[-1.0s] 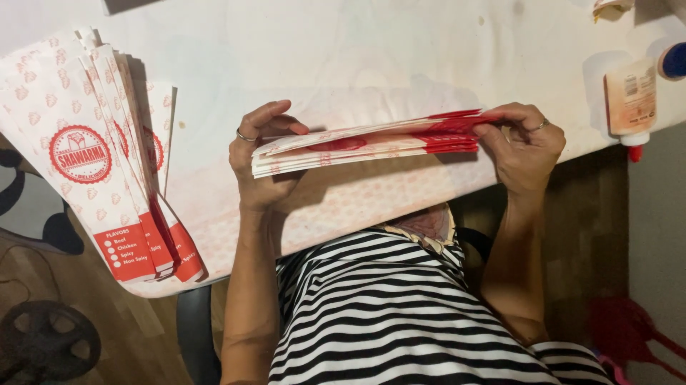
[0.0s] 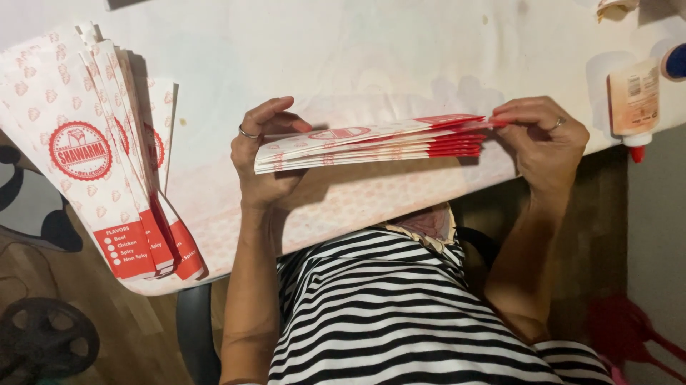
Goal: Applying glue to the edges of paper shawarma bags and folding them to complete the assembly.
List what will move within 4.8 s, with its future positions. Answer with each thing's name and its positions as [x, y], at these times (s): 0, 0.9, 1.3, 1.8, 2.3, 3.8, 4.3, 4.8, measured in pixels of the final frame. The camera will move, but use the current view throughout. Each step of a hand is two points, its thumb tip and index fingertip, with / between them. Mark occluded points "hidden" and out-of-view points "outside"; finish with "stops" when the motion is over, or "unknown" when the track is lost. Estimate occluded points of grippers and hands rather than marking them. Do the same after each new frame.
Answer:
squared bundle of folded shawarma bags: [370, 143] [375, 141] [375, 145] [304, 273] [305, 307] hidden outside outside
loose pile of red and white shawarma bags: [99, 163] [99, 163] [99, 163] [99, 163] [99, 163] [99, 163] [119, 165] [185, 155]
left hand: [320, 146]/[287, 101] [328, 146]/[301, 102] [317, 149]/[299, 119] [505, 350]/[490, 318] [473, 378]/[483, 377] [202, 161]/[175, 148] [163, 205]/[100, 179] [279, 175]/[230, 144]
right hand: [490, 121]/[498, 117] [453, 134]/[481, 98] [469, 143]/[478, 136] [529, 268]/[512, 306] [523, 333]/[546, 312] unknown

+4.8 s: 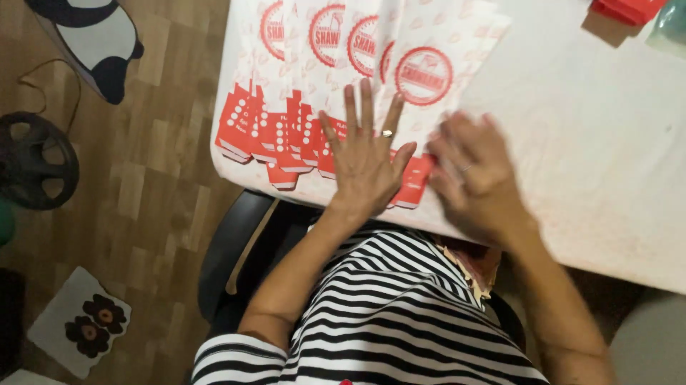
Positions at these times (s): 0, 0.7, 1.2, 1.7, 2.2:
loose pile of red and white shawarma bags: [332, 80] [326, 94] stops
single red and white shawarma bag: [422, 86] [436, 104] [446, 113] [573, 161] [573, 163]
left hand: [413, 145]/[399, 93] [431, 178]/[425, 137] [445, 174]/[435, 132] [498, 205]/[486, 186] [531, 254]/[535, 237]
right hand: [435, 167]/[439, 136] [436, 203]/[453, 178] [457, 174]/[474, 165] [546, 214]/[561, 206] [526, 254]/[541, 240]

